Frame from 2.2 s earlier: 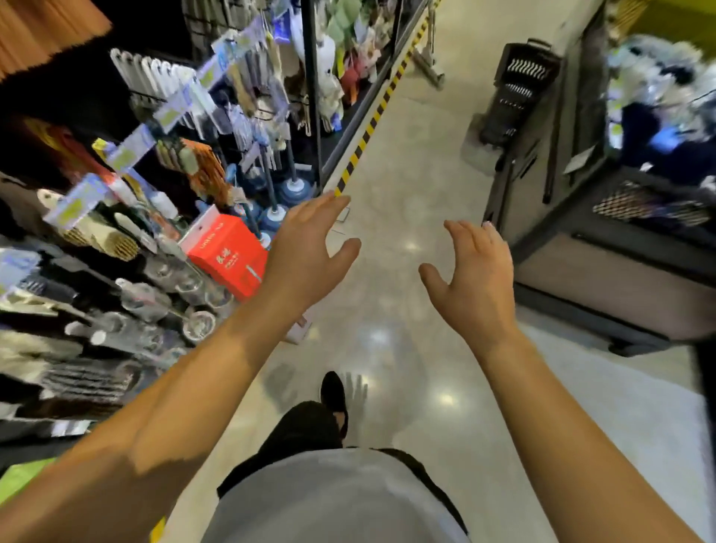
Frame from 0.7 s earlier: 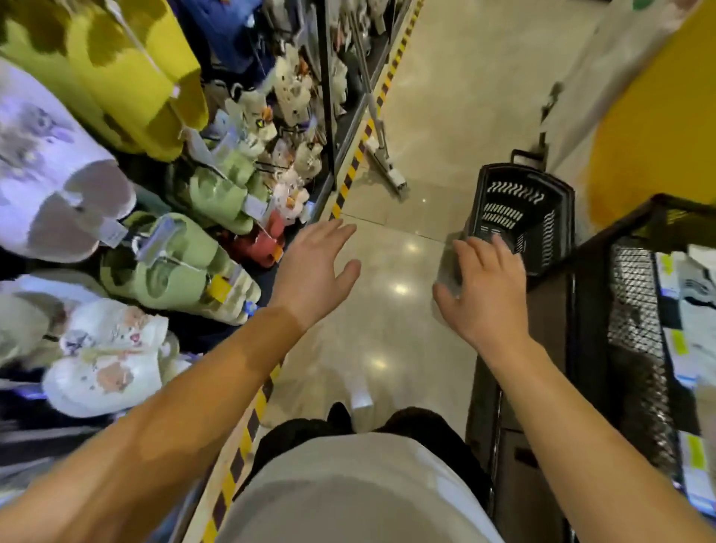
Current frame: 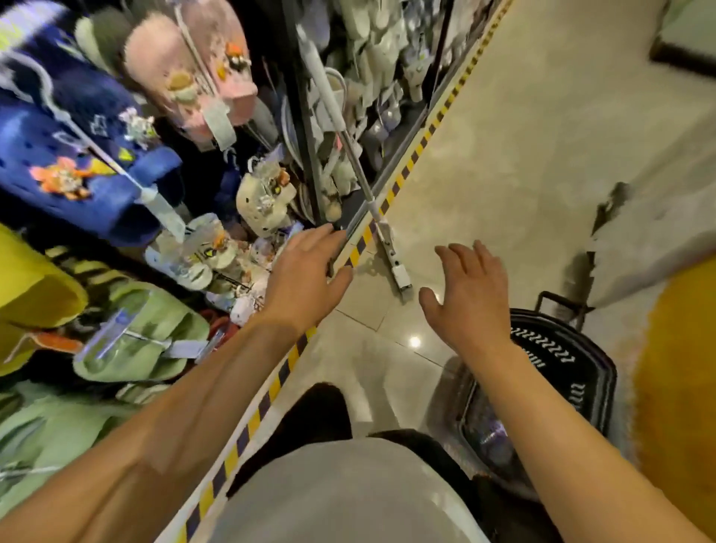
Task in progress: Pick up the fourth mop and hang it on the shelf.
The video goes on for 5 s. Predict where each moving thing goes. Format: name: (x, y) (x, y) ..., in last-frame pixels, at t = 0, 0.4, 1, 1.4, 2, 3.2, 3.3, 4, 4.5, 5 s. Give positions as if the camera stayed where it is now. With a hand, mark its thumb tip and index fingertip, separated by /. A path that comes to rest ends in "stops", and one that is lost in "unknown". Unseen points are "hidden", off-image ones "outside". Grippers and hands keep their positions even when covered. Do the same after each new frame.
white mop with steel pole: (360, 179) (360, 179) (360, 179) (339, 207) (334, 216) (260, 443) (254, 485) outside outside hidden
left hand: (347, 264)/(340, 228) (348, 130)/(337, 115) (319, 67)/(297, 67) (350, 43)/(341, 53) (390, 76)/(376, 75) (324, 295)/(316, 305) (278, 379)/(278, 385) unknown
right hand: (426, 290)/(443, 251) (407, 135)/(411, 104) (364, 62)/(353, 41) (383, 64)/(362, 48) (377, 55)/(363, 57) (301, 281)/(273, 293) (238, 388)/(222, 399) unknown

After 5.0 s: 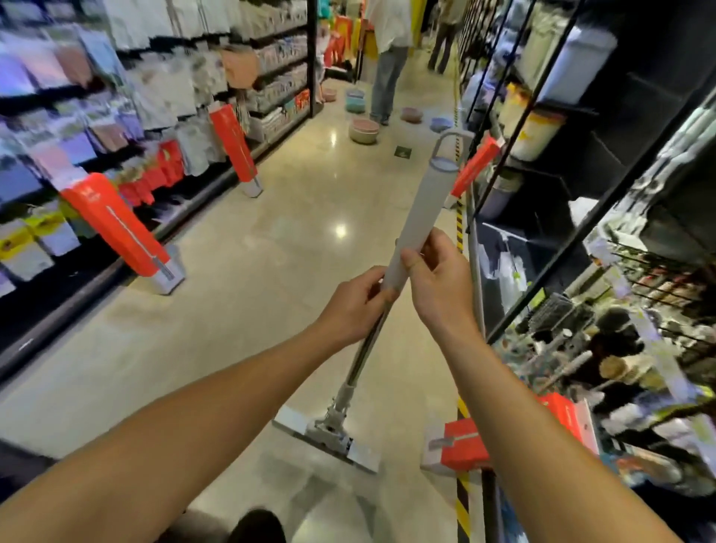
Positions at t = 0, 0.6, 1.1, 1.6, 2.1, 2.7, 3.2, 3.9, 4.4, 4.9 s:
white mop with steel pole: (374, 330) (389, 183) (429, 145) (485, 121) (550, 75) (628, 36) (698, 18) outside outside outside
left hand: (397, 284)/(399, 281) (401, 144)/(402, 145) (446, 104)/(449, 106) (506, 75)/(508, 80) (571, 17)/(575, 24) outside outside outside outside (612, 70)/(635, 59)
right hand: (405, 250)/(404, 230) (407, 115)/(406, 102) (454, 75)/(457, 68) (516, 46)/(515, 40) outside outside outside outside outside (598, 81)/(624, 73)

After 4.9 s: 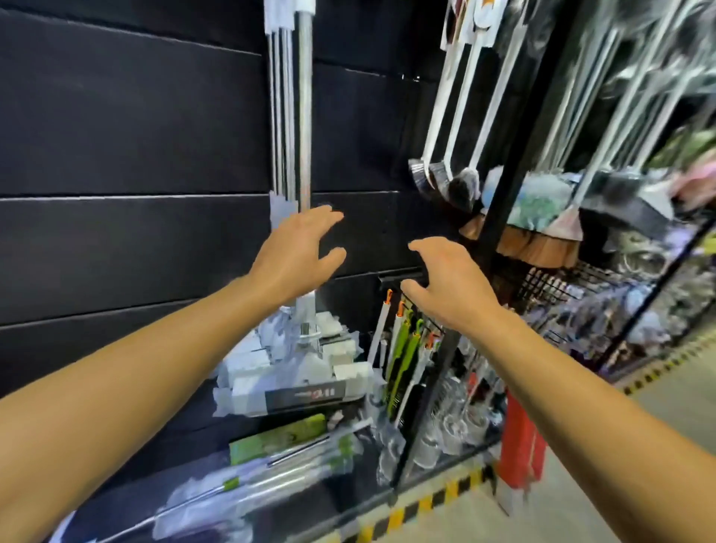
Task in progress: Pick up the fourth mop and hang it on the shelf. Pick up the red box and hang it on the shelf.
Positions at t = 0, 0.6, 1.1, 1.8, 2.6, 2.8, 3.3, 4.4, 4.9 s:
tall red mop box: (521, 442) (521, 442) (521, 442) (521, 442) (521, 442) (518, 440) (539, 465) (607, 523) outside
left hand: (340, 249)/(337, 212) (543, 493)/(542, 434) outside/(706, 459) (614, 390)/(603, 369) (561, 396)/(545, 385) (561, 406)/(536, 391) (580, 431)/(549, 411) outside/(709, 486) outside
right hand: (402, 279)/(412, 241) (612, 522)/(616, 467) outside (657, 413)/(650, 394) (580, 396)/(565, 390) (569, 408)/(553, 388) (594, 433)/(575, 410) outside outside

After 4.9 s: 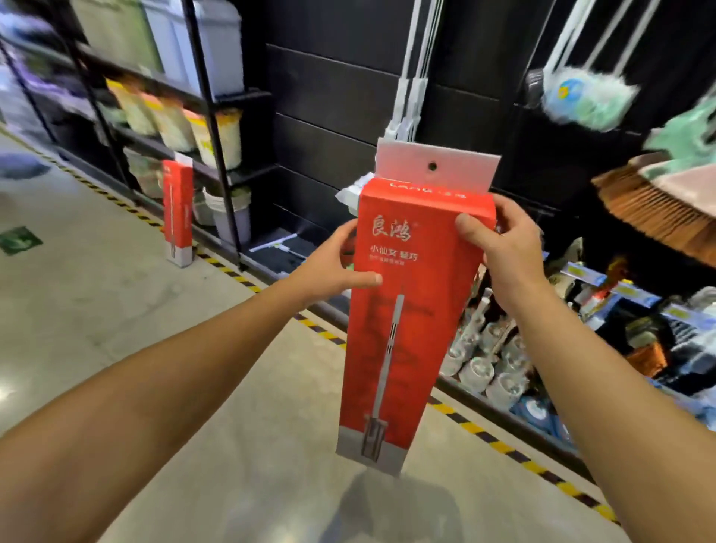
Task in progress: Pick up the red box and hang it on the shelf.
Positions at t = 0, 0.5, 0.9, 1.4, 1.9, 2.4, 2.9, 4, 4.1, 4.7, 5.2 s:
tall red mop box: (401, 313) (256, 224) (215, 161) (210, 75) (176, 12) outside outside outside outside outside outside
left hand: (385, 277)/(371, 226) (203, 210)/(207, 160) (168, 140)/(167, 99) (182, 58)/(177, 27) (159, 0)/outside outside outside outside outside outside outside
right hand: (452, 216)/(468, 196) (236, 18)/(285, 29) (159, 8)/outside outside outside outside outside outside outside outside outside

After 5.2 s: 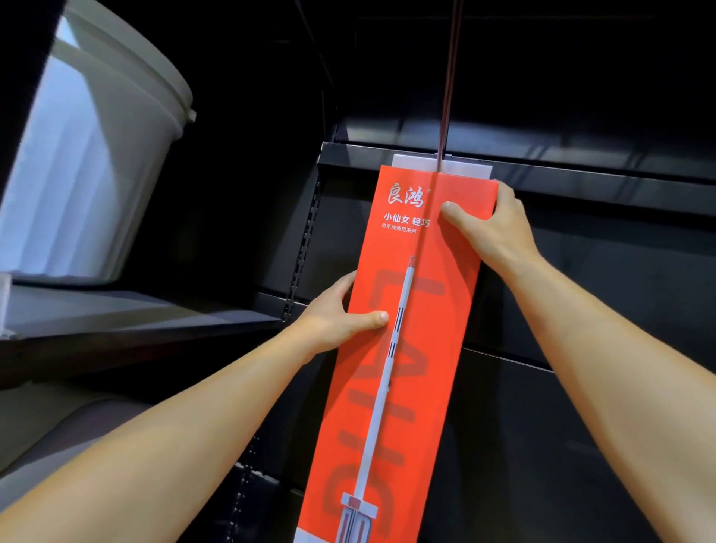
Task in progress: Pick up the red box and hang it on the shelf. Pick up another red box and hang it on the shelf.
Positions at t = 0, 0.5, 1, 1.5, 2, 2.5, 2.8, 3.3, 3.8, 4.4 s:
tall red mop box: (397, 353) (357, 377) stops
left hand: (390, 313)/(372, 272) (370, 330)/(354, 259) unknown
right hand: (442, 201)/(480, 182) (445, 322)/(478, 232) unknown

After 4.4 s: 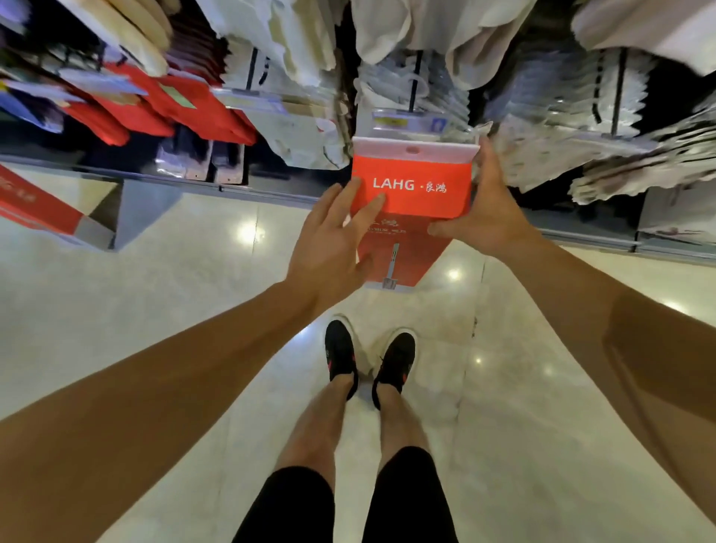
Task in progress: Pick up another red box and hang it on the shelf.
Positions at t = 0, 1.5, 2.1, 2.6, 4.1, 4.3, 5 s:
tall red mop box: (403, 218) outside outside hidden hidden hidden hidden
left hand: (368, 255)/(373, 195) outside unknown
right hand: (427, 233)/(476, 147) outside unknown

